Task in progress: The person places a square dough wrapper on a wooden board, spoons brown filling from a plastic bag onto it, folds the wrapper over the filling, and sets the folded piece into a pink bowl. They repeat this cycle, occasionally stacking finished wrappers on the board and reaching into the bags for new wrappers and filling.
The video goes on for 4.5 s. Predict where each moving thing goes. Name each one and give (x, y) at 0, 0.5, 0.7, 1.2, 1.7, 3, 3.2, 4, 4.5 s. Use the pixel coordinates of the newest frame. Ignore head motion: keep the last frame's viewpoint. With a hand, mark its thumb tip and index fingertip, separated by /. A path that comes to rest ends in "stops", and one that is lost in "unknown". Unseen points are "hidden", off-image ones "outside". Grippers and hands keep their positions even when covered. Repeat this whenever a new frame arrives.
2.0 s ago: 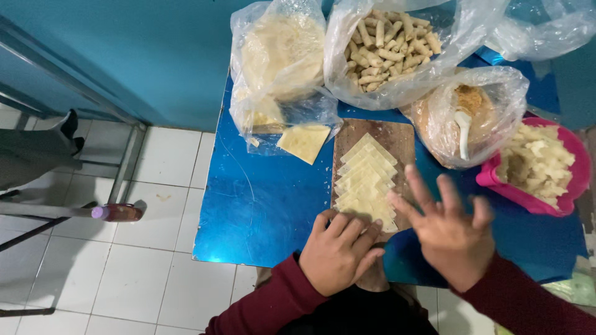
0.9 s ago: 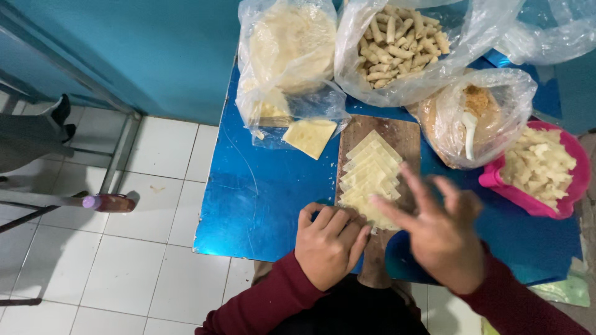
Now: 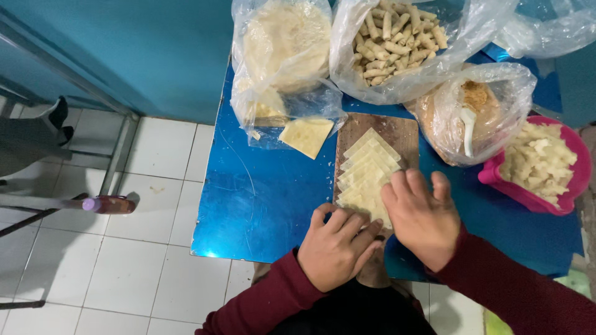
fanned stack of dough wrappers: (370, 161) (370, 161) (370, 161) (370, 161) (370, 161) (375, 157) (376, 152) (392, 163) (392, 163)
left hand: (377, 245)/(379, 223) (375, 244)/(376, 222) (375, 243)/(377, 225) (376, 244)/(377, 225) (377, 245)/(377, 229) (376, 244)/(380, 220) (375, 241)/(379, 217) (383, 244)/(389, 218) (393, 326)/(387, 256)
right hand: (395, 202)/(395, 198) (420, 215)/(385, 196) (412, 221)/(391, 199) (419, 215)/(380, 199) (409, 187)/(381, 181) (399, 156)/(401, 154) (423, 174)/(391, 150) (429, 200)/(398, 182) (470, 170)/(473, 151)

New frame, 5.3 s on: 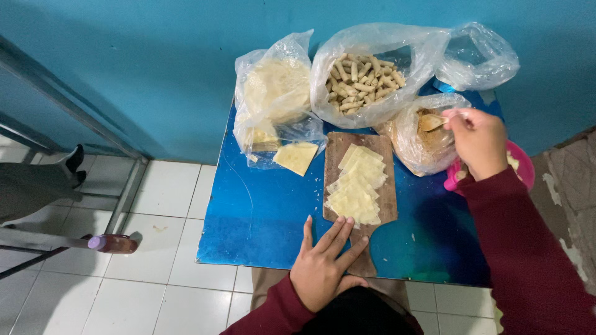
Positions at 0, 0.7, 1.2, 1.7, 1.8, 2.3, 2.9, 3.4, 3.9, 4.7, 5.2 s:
white plastic spoon: (438, 121) (441, 125) (449, 142) (381, 204) (380, 204) (380, 204) (437, 150) stops
left hand: (368, 285)/(365, 238) (368, 282)/(363, 237) (358, 256)/(353, 229) (342, 209)/(335, 206) (342, 209)/(334, 207) (341, 209)/(335, 205) (352, 208)/(347, 203) (355, 195)/(354, 189) (344, 198)/(351, 186) (347, 206)/(353, 196) (356, 200)/(355, 195)
right hand: (453, 116)/(445, 113) (462, 119)/(454, 117) (487, 141)/(476, 142) (413, 206)/(404, 200) (410, 210)/(403, 203) (404, 218)/(398, 209) (437, 167)/(450, 139) (375, 207)/(381, 203) (369, 202)/(381, 188) (364, 212)/(363, 198) (364, 204)/(366, 194)

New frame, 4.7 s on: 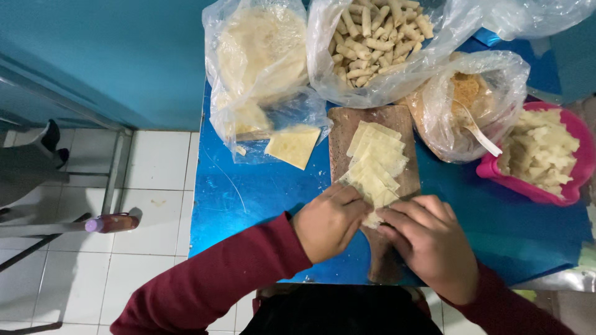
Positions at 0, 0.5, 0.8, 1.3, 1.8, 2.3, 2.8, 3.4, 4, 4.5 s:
square dough wrapper: (374, 203) (380, 197) (383, 193) (379, 189) (381, 187) (382, 185) (382, 183) (384, 176) (399, 185) hidden
left hand: (362, 222)/(370, 209) (373, 212)/(372, 204) (373, 203)/(367, 196) (367, 208)/(372, 193) (368, 197)/(369, 187) (362, 198)/(373, 187) (364, 195)/(371, 186) (373, 192)/(376, 171) (390, 193)/(388, 176) (400, 69)/(416, 4)
right hand: (385, 231)/(383, 212) (385, 220)/(387, 205) (384, 205)/(396, 200) (381, 207)/(379, 196) (383, 196)/(390, 191) (385, 197)/(387, 192) (389, 195)/(387, 186) (399, 187)/(392, 172) (412, 179)/(408, 166) (490, 170)/(516, 134)

